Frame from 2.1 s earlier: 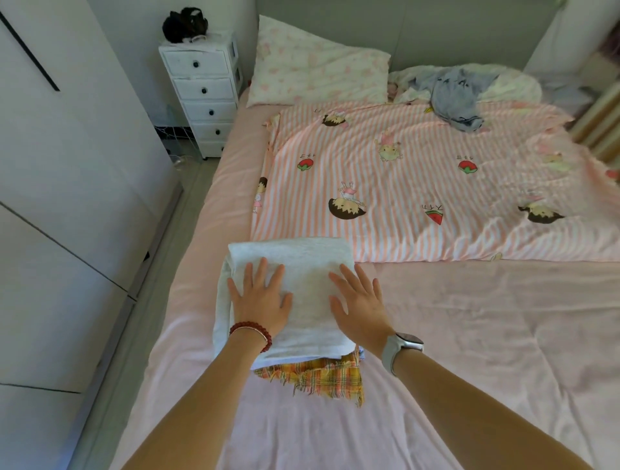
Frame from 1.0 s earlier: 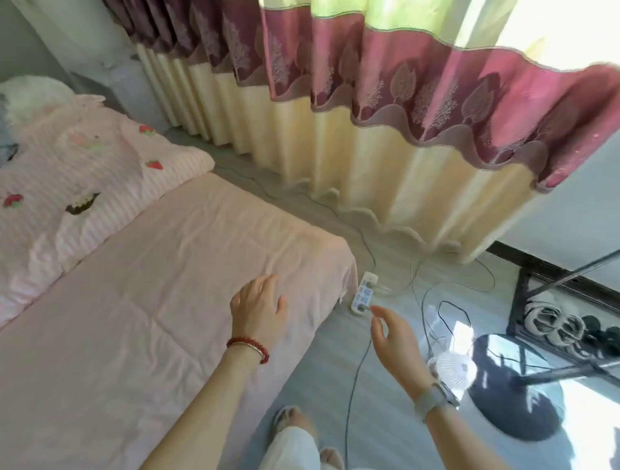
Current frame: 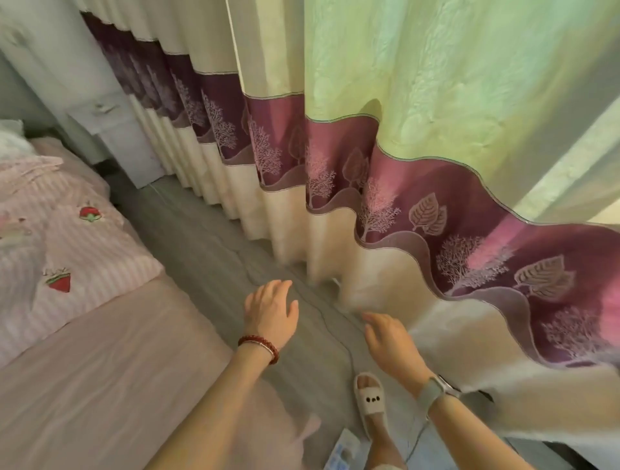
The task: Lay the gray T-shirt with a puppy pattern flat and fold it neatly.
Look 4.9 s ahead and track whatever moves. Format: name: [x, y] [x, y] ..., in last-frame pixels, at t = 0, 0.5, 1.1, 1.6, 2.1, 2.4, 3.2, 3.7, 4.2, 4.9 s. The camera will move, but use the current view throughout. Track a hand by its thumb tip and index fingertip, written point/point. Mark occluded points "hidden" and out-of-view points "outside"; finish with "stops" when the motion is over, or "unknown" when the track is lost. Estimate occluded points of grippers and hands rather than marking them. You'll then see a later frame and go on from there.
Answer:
gray T-shirt with puppy print: outside outside outside outside outside outside outside outside [31, 257] outside
left hand: [293, 297]/[288, 276] [254, 221]/[241, 214] [66, 178]/[43, 176] outside outside outside outside outside/[1, 276] outside outside
right hand: [367, 325]/[361, 312] [313, 219]/[311, 226] [119, 154]/[108, 153] outside outside outside outside outside outside/[1, 231] outside

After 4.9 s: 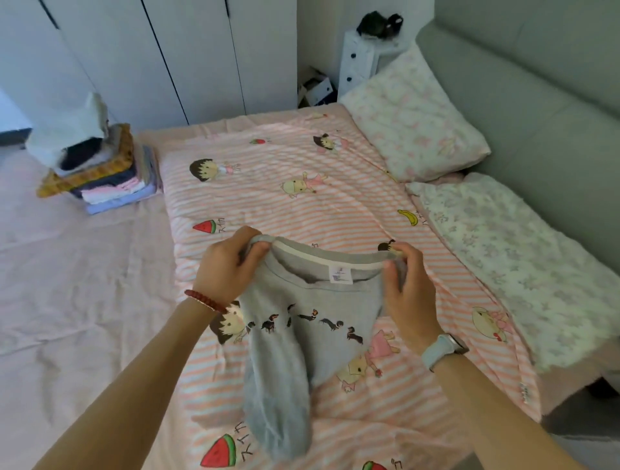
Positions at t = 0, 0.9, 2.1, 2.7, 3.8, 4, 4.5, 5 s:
gray T-shirt with puppy print: [305, 325] [293, 211] [296, 288] [298, 317] [301, 329] [297, 325] [303, 324] [299, 333]
left hand: [264, 240]/[261, 242] [216, 60]/[192, 60] [233, 336]/[232, 348] [227, 387]/[225, 396] [340, 291]/[334, 270] [346, 292]/[336, 269] [282, 292]/[275, 280] [225, 282]/[228, 288]
right hand: [381, 259]/[387, 243] [352, 49]/[368, 73] [372, 317]/[371, 325] [389, 363]/[386, 362] [361, 248]/[363, 250] [362, 242]/[364, 252] [318, 274]/[316, 262] [308, 289]/[312, 271]

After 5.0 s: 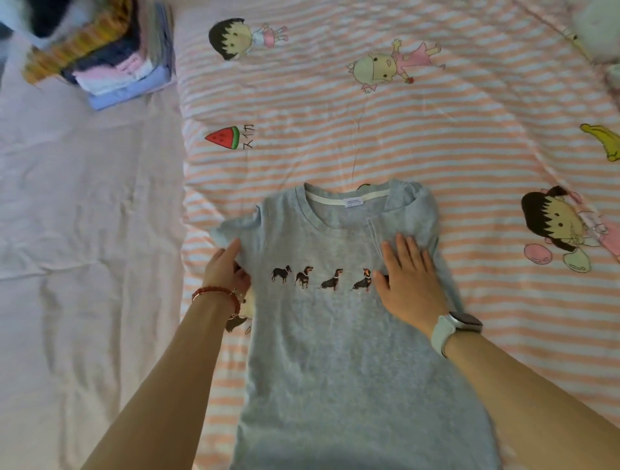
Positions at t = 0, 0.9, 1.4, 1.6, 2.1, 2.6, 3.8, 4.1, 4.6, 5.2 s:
gray T-shirt with puppy print: [349, 334] [352, 334] [357, 333] [355, 324] [361, 373] [355, 423] [356, 416] [347, 435] [282, 442] [282, 444]
left hand: [241, 240]/[249, 247] [283, 262]/[281, 253] [288, 228]/[280, 203] [296, 229]/[280, 181] [265, 271]/[273, 269] outside/[290, 465] [376, 465]/[372, 403] [328, 426]/[336, 406] [244, 455]/[246, 456] [214, 414]/[206, 386]
right hand: [374, 267]/[384, 235] [369, 268]/[383, 236] [389, 239]/[385, 217] [407, 205]/[409, 160] [436, 279]/[436, 258] outside [453, 430]/[469, 434] [411, 442]/[411, 397] [295, 400]/[289, 367] [341, 391]/[343, 383]

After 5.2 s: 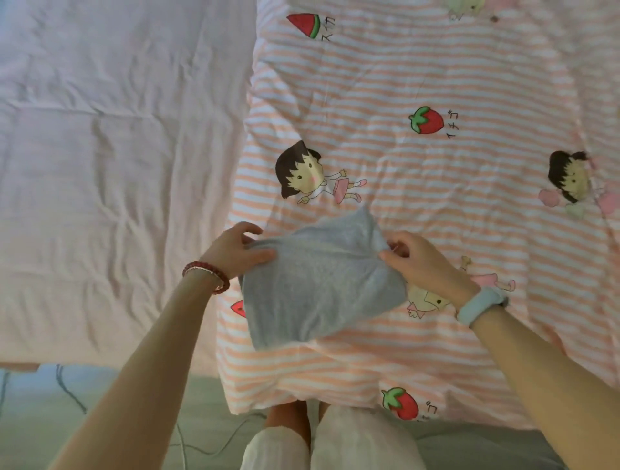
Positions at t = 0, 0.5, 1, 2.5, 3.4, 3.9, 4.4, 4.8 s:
gray T-shirt with puppy print: [322, 281] [320, 275] [257, 291] outside outside outside outside outside
left hand: [273, 248]/[263, 231] [267, 260]/[259, 276] [184, 287]/[182, 292] outside outside outside outside outside
right hand: [377, 253]/[378, 250] [371, 241]/[369, 259] [311, 266]/[310, 267] outside outside outside outside outside

